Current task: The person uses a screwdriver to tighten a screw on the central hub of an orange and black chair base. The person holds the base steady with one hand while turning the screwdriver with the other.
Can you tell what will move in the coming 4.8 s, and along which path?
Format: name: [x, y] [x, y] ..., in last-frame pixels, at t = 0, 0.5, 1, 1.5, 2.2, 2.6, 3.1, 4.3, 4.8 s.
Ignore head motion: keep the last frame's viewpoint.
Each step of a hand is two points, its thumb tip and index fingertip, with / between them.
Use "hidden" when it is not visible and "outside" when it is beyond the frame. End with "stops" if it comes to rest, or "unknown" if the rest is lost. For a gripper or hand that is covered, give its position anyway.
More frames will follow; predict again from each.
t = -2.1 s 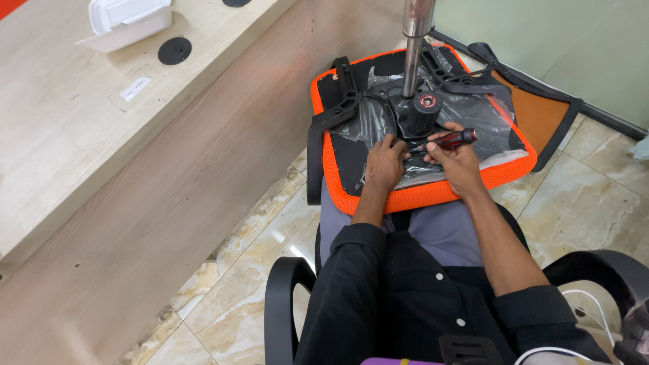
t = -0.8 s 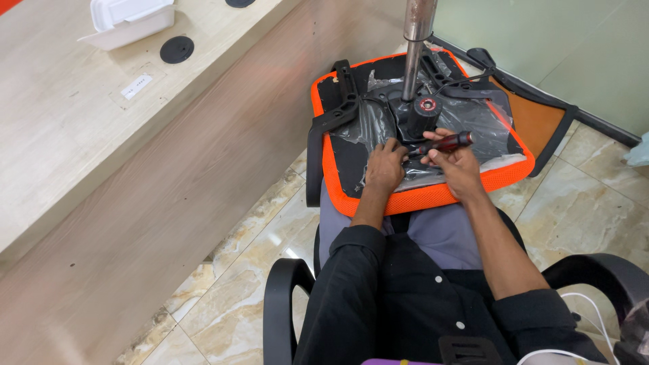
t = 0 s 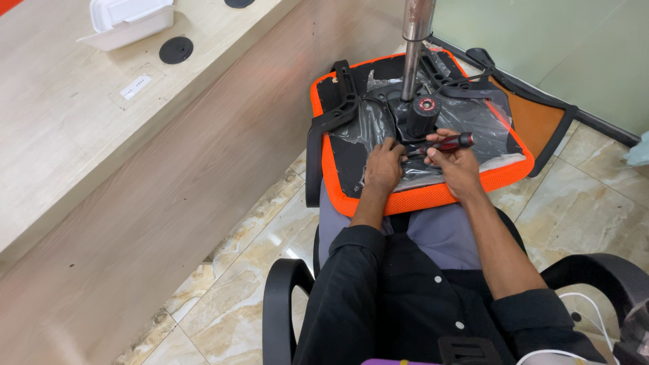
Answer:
right hand: [431, 153]/[439, 134] [434, 152]/[441, 135] [432, 148]/[437, 135] [433, 146]/[440, 131] [430, 148]/[436, 137] [431, 149]/[440, 134] [431, 145]/[439, 137] [431, 146]/[435, 147] [431, 146]/[441, 134]

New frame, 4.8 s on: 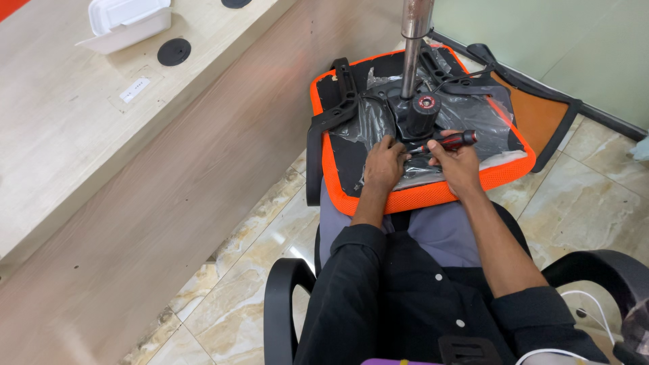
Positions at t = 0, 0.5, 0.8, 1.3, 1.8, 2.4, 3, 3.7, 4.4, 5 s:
right hand: [432, 143]/[442, 132] [430, 149]/[436, 136] [430, 146]/[438, 134] [429, 148]/[432, 143] [428, 154]/[434, 139] [430, 150]/[432, 139] [426, 152]/[432, 141] [433, 149]/[436, 135] stops

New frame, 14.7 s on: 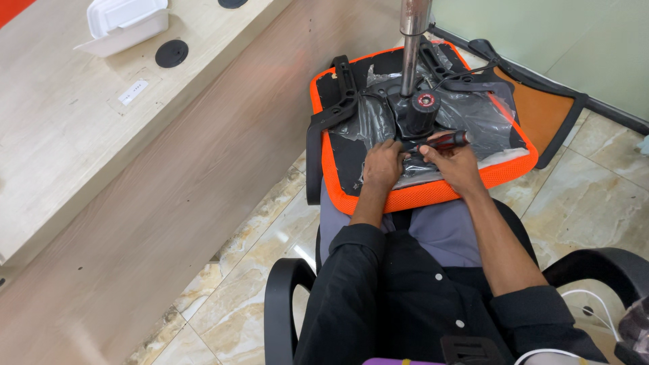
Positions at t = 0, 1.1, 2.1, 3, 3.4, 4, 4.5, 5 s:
right hand: [423, 151]/[428, 141] [434, 149]/[439, 131] [428, 150]/[434, 137] [432, 151]/[438, 136] [435, 149]/[440, 135] [426, 150]/[436, 147] stops

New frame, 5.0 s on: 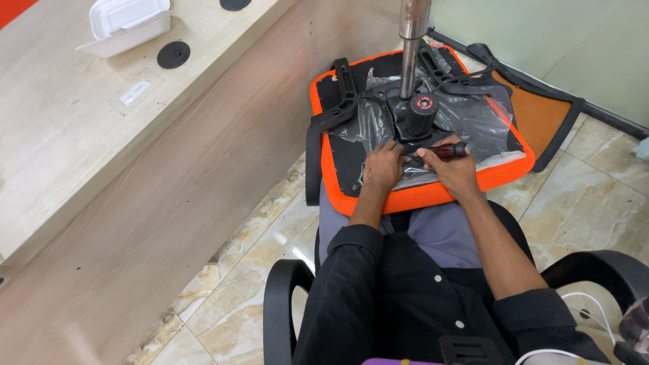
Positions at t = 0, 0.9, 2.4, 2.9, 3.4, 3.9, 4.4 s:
red and black screwdriver: [441, 152] [439, 151] [442, 145] [443, 143] [440, 140] [442, 138] [443, 143]
right hand: [423, 153]/[433, 149] [423, 156]/[435, 144] [433, 152]/[439, 139] [431, 149]/[438, 138] [419, 144]/[432, 136] [428, 145]/[432, 133] [427, 146]/[434, 141]

